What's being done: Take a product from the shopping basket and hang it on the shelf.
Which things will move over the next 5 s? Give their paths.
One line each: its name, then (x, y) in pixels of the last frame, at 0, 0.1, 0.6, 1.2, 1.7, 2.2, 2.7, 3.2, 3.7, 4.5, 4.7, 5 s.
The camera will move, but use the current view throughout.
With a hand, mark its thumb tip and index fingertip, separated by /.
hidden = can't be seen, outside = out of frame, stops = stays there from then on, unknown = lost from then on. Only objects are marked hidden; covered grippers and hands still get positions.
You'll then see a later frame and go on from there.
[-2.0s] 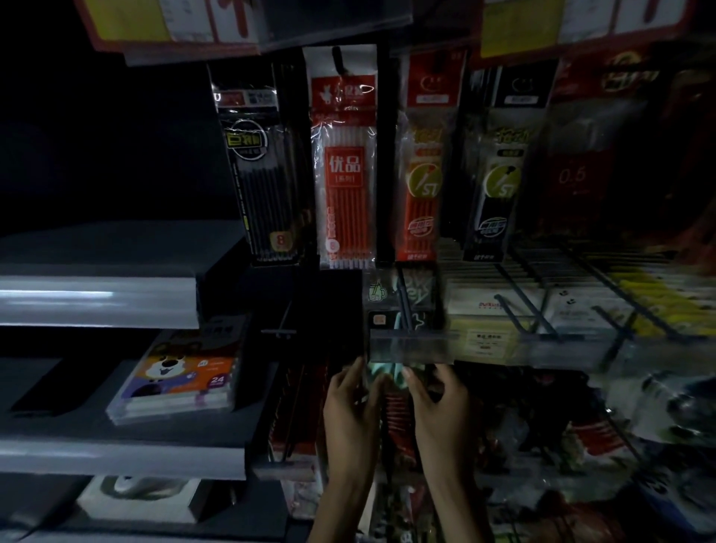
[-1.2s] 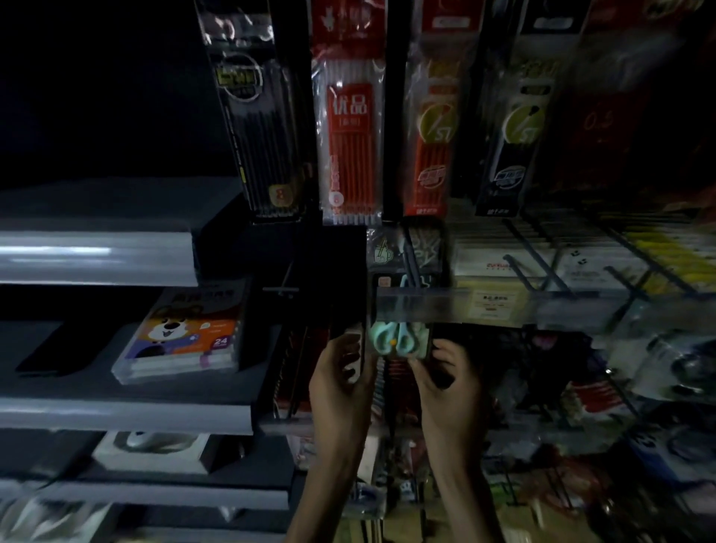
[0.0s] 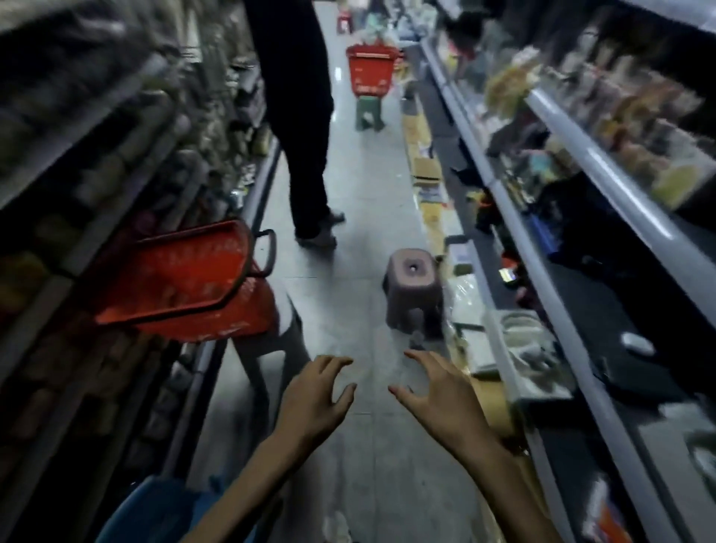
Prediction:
purple scissors pack: hidden hidden hidden (214, 305) (214, 305) (214, 305) (211, 307) (202, 305) (179, 295) stops
left hand: (355, 386)/(351, 363) (315, 370)/(310, 352) (228, 328)/(220, 320) (214, 296)/(202, 297) (201, 294)/(200, 308) (185, 302)/(190, 313) (181, 299)/(187, 310) (177, 294)/(184, 304) (164, 278)/(161, 276) (163, 287)/(160, 289) stops
right hand: (389, 386)/(403, 352) (351, 362)/(363, 333) (263, 302)/(266, 292) (226, 279)/(231, 277) (227, 276)/(233, 277) (208, 297)/(204, 293) (206, 309)/(195, 299) (200, 287)/(199, 287) (190, 277)/(173, 273) (232, 311)/(218, 306) (234, 305)/(214, 302) (232, 303)/(218, 301)

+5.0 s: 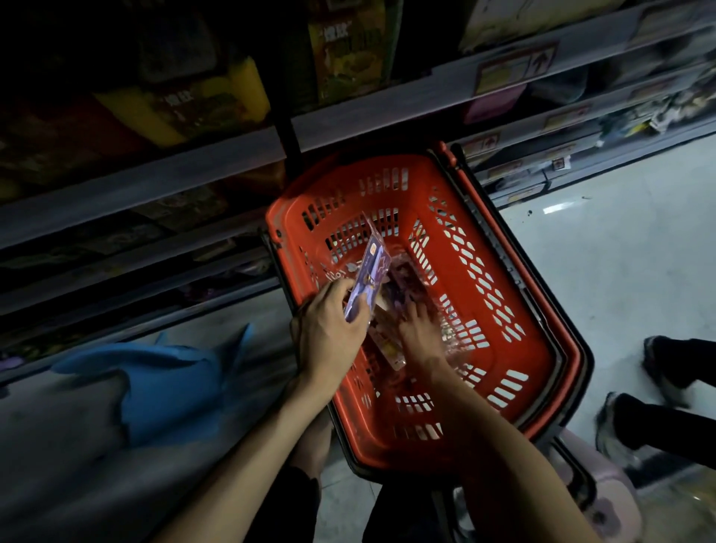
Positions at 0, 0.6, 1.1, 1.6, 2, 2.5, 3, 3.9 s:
purple scissors pack: (368, 272) (371, 273) (373, 270) (424, 301) (494, 416) outside outside hidden
purple scissors pack: (407, 286) (404, 290) (414, 301) hidden hidden hidden hidden hidden
left hand: (359, 294)/(355, 295) (360, 296)/(356, 293) (360, 295)/(357, 291) (417, 352)/(434, 313) outside/(528, 489) unknown
right hand: (406, 335)/(403, 303) (394, 335)/(393, 309) (433, 314)/(437, 310) (509, 412)/(528, 377) outside unknown

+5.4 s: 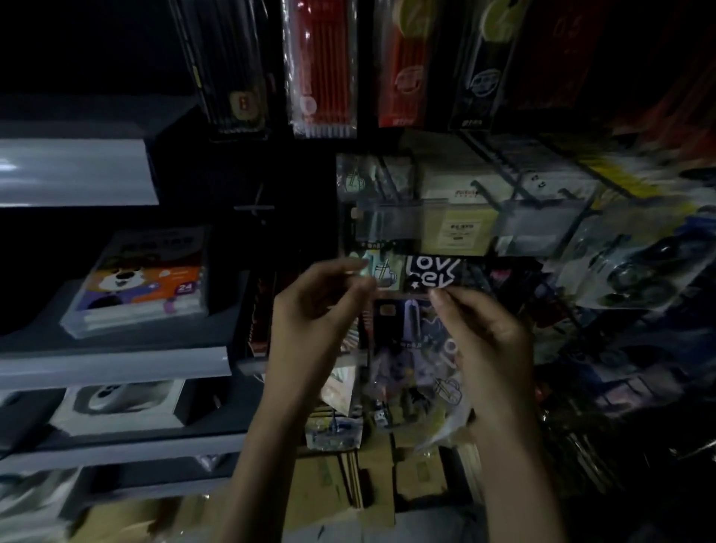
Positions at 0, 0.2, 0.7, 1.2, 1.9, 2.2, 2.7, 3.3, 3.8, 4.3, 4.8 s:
purple scissors pack: (405, 330) (421, 324) (403, 320) (388, 277) (377, 273) (376, 265) (383, 272) (384, 259) (379, 244) (374, 230) (375, 226)
purple scissors pack: (450, 386) (462, 377) (448, 356) (425, 310) (423, 319) (425, 321) (429, 325) hidden hidden hidden hidden
left hand: (367, 284)/(368, 271) (362, 263)/(358, 243) (350, 235)/(371, 220) (349, 206)/(367, 205) (347, 221)/(365, 215) (322, 244)/(346, 241) (350, 289)/(346, 274) (359, 309)/(354, 306) (354, 292)/(347, 289) (355, 281)/(343, 277) (352, 279)/(348, 276)
right hand: (442, 296)/(436, 292) (452, 289)/(449, 282) (433, 262)/(425, 262) (418, 226)/(413, 230) (411, 230)/(405, 232) (414, 232)/(410, 234) (416, 236)/(405, 245) (403, 295)/(405, 299) (398, 273)/(402, 282) (392, 265)/(406, 271) (384, 263)/(397, 273)

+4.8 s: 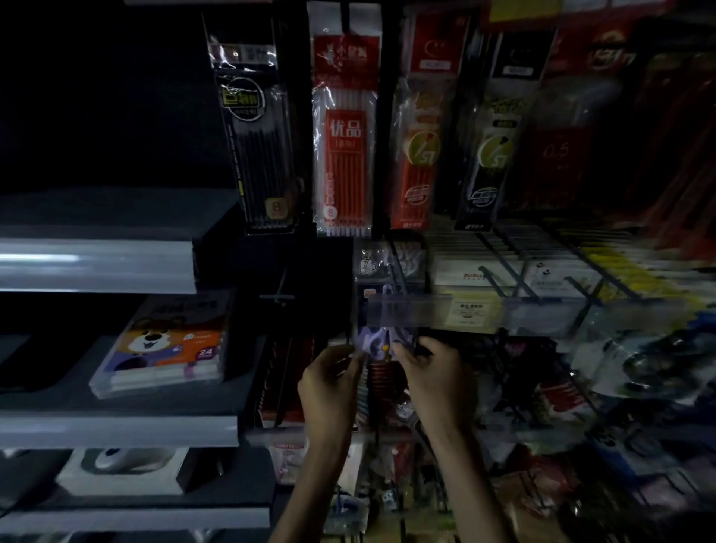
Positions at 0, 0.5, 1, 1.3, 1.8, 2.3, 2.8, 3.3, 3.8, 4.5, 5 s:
purple scissors pack: hidden hidden (452, 413) (475, 473) (454, 494) (449, 490) (440, 441) (432, 432) (419, 393) (405, 381) (400, 362)
left hand: (364, 352)/(360, 349) (361, 349)/(357, 347) (360, 369)/(341, 356) (492, 504)/(459, 452) (424, 538)/(433, 507) (402, 462)/(407, 453) (395, 398)/(398, 400) (373, 323)/(388, 348) (358, 279)/(391, 289) (358, 276)/(393, 291) (361, 357)/(351, 334)
right hand: (395, 339)/(407, 347) (393, 334)/(409, 345) (475, 348)/(471, 347) (501, 369)/(455, 374) (489, 418)/(467, 413) (452, 425)/(453, 397) (452, 379)/(448, 367) (443, 374)/(439, 375) (435, 326)/(432, 331) (416, 309)/(420, 312) (412, 304)/(417, 306)

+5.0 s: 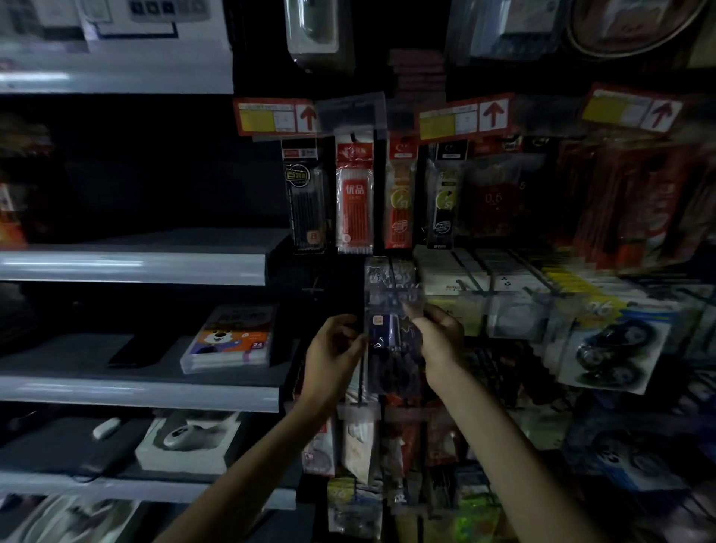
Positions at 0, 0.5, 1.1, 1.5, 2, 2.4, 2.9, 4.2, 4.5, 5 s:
purple scissors pack: (394, 341) (393, 343) (393, 332) (391, 316) (391, 315) (391, 313) (392, 311) (388, 320) stops
left hand: (366, 336)/(360, 321) (371, 355)/(370, 352) (373, 363)/(370, 365) (372, 342)/(369, 342) (371, 348)/(370, 348) (371, 347)/(370, 349) (375, 346)/(363, 339) (377, 360)/(364, 345) (351, 415)/(346, 388) outside
right hand: (402, 301)/(406, 304) (408, 331)/(412, 327) (401, 355)/(410, 352) (398, 331)/(406, 332) (400, 338)/(412, 339) (399, 336)/(413, 331) (399, 336)/(413, 334) (401, 359)/(417, 343) (368, 392)/(378, 366) outside/(205, 489)

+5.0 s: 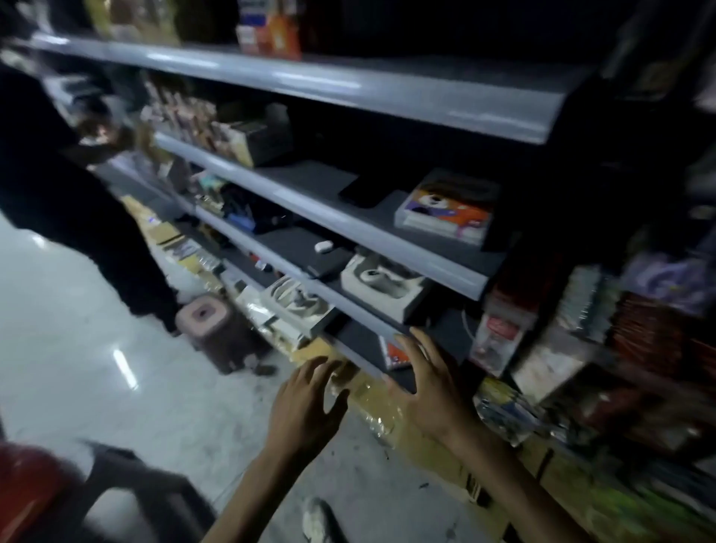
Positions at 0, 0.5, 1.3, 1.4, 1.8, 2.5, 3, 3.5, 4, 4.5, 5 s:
left hand: (348, 397)/(343, 366) (158, 458)/(152, 442) outside outside outside outside outside outside outside outside outside
right hand: (383, 373)/(396, 334) (195, 416)/(206, 380) (8, 432)/(4, 424) outside outside outside outside outside outside outside outside

